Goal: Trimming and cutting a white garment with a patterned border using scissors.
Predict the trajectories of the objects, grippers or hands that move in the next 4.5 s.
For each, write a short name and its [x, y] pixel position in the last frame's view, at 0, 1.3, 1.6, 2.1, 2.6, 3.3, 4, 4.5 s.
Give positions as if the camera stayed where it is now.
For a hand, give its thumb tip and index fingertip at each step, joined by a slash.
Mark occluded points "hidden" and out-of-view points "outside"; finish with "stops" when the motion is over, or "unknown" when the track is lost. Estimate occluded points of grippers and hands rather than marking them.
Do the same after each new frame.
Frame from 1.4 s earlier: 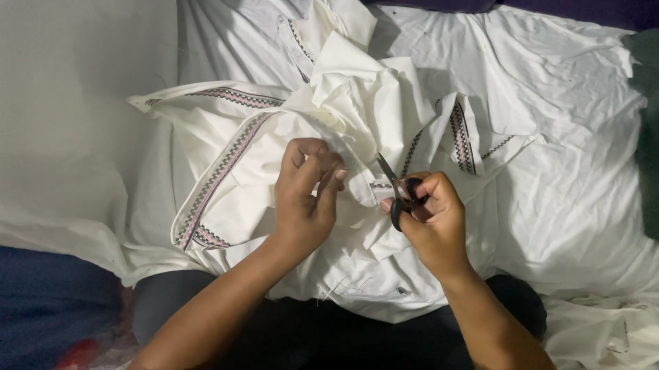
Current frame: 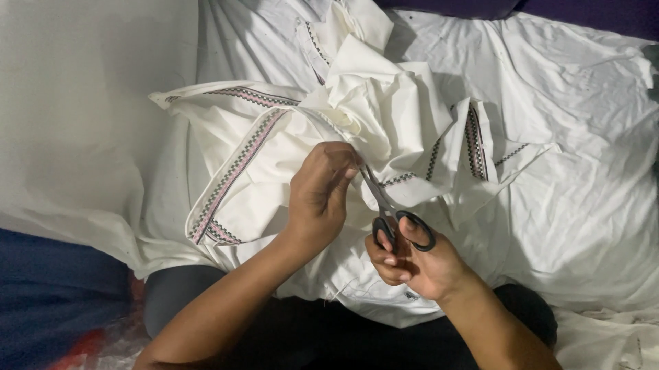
white garment with patterned border: [335, 149] [345, 155] [340, 163] [333, 160] [354, 148] [360, 150] [359, 153] [366, 152]
black-handled scissors: [387, 209] [473, 176] [477, 174] [469, 177] [507, 170] [464, 172] [433, 180] [485, 152]
left hand: [350, 164]/[357, 172] [391, 221]/[366, 236] [407, 334]/[464, 325] outside [358, 160]/[360, 157] [333, 147]/[330, 176] [337, 146]/[333, 158] [357, 196]/[364, 207]
right hand: [406, 215]/[388, 246] [443, 178]/[463, 188] [447, 189]/[464, 186] [440, 192]/[455, 184] [474, 181]/[478, 178] [428, 183]/[467, 162] [423, 191]/[450, 170] [448, 156]/[485, 154]

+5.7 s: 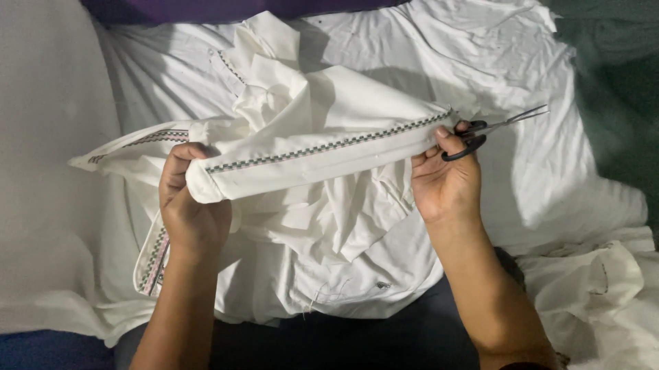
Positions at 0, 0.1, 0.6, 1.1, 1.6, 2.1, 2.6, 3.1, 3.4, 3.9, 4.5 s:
white garment with patterned border: [288, 159] [291, 157] [293, 152] [292, 150] [277, 160] [268, 160] [283, 157] [280, 156] [276, 159] stops
black-handled scissors: [484, 131] [490, 129] [490, 128] [487, 129] [473, 137] [449, 145] [461, 144] [443, 154] [425, 163] [428, 161] [416, 163]
left hand: [207, 168]/[202, 162] [203, 169]/[199, 164] [150, 166]/[149, 157] [118, 157]/[104, 128] [320, 194]/[330, 210] [328, 184]/[327, 179] [309, 167]/[308, 171] [322, 173]/[304, 156] [342, 191]/[337, 173] [335, 195]/[332, 176] [344, 188]/[344, 186]
right hand: [441, 128]/[463, 125] [445, 127]/[468, 126] [442, 131]/[468, 129] [439, 130]/[465, 130] [430, 134]/[451, 133] [408, 149]/[427, 146] [419, 144]/[439, 141] [397, 154]/[422, 149] [377, 163]/[408, 154] [384, 161]/[412, 154] [376, 165]/[401, 156]

